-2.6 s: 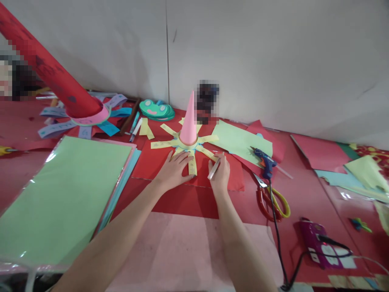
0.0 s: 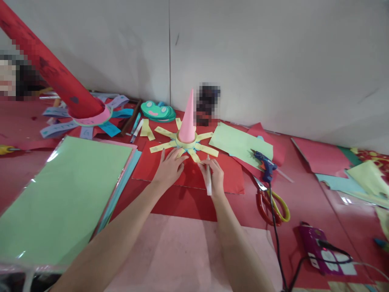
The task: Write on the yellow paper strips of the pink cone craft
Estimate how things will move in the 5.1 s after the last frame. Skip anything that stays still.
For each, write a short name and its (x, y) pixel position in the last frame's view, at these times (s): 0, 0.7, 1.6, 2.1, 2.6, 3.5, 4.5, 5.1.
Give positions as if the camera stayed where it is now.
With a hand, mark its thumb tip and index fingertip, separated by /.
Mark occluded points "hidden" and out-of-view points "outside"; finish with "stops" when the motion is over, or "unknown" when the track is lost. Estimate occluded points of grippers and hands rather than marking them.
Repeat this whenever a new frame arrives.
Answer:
white pen: (208, 178) (206, 182) (217, 172) (210, 172) (209, 171) (204, 172) stops
left hand: (180, 162)/(187, 157) (178, 161)/(184, 155) (165, 152)/(170, 143) (158, 148)/(161, 143) (192, 176)/(198, 165) (192, 176)/(197, 164) (184, 160)/(188, 156) (186, 162)/(191, 155)
right hand: (200, 163)/(199, 164) (196, 165)/(195, 168) (214, 160)/(211, 157) (210, 161)/(208, 155) (209, 161)/(205, 157) (200, 162)/(202, 157) (203, 162)/(202, 158) (206, 162)/(204, 158)

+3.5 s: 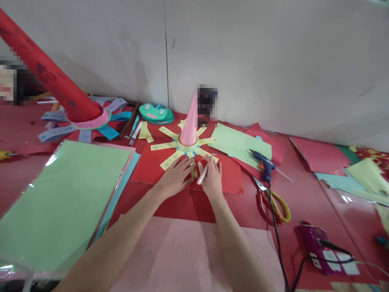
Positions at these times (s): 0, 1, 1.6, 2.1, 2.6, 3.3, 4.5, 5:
left hand: (192, 177)/(196, 166) (182, 162)/(187, 157) (185, 164)/(190, 157) (187, 166)/(192, 166) (191, 172)/(196, 172) (190, 169)/(193, 161) (191, 171)/(195, 167) (190, 168)/(193, 165)

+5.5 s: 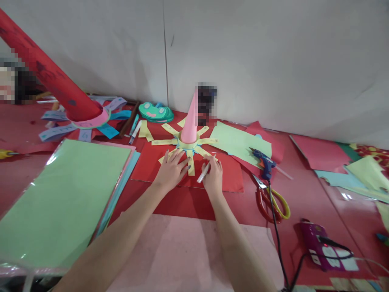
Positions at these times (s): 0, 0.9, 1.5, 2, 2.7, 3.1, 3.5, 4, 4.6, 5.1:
white pen: (205, 171) (204, 172) (203, 173) (202, 173) (202, 173) (224, 169) (222, 170) (205, 176) stops
left hand: (187, 165)/(190, 159) (183, 161)/(182, 154) (183, 161)/(183, 153) (187, 165)/(192, 156) (188, 169)/(192, 160) (176, 154)/(183, 148) (156, 146)/(161, 143) (188, 167)/(194, 159) (189, 170)/(192, 158) (188, 170)/(193, 159)
right hand: (206, 164)/(202, 158) (206, 165)/(202, 158) (207, 167)/(201, 160) (206, 166)/(201, 156) (205, 166)/(200, 157) (226, 160)/(224, 153) (219, 157)/(218, 156) (197, 164)/(195, 165) stops

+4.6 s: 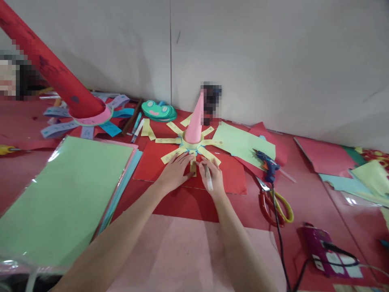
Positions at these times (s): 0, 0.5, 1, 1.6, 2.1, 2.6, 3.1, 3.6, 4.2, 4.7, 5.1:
white pen: (208, 178) (206, 178) (206, 177) (205, 177) (215, 176) (219, 170) (215, 171) stops
right hand: (200, 165)/(199, 168) (198, 165)/(197, 167) (199, 165)/(197, 167) (198, 164)/(197, 167) (208, 160)/(203, 161) (206, 159)/(207, 168) (201, 161)/(208, 172) (200, 162)/(206, 172) (198, 162)/(205, 173) (201, 161)/(207, 172) (203, 161)/(209, 171)

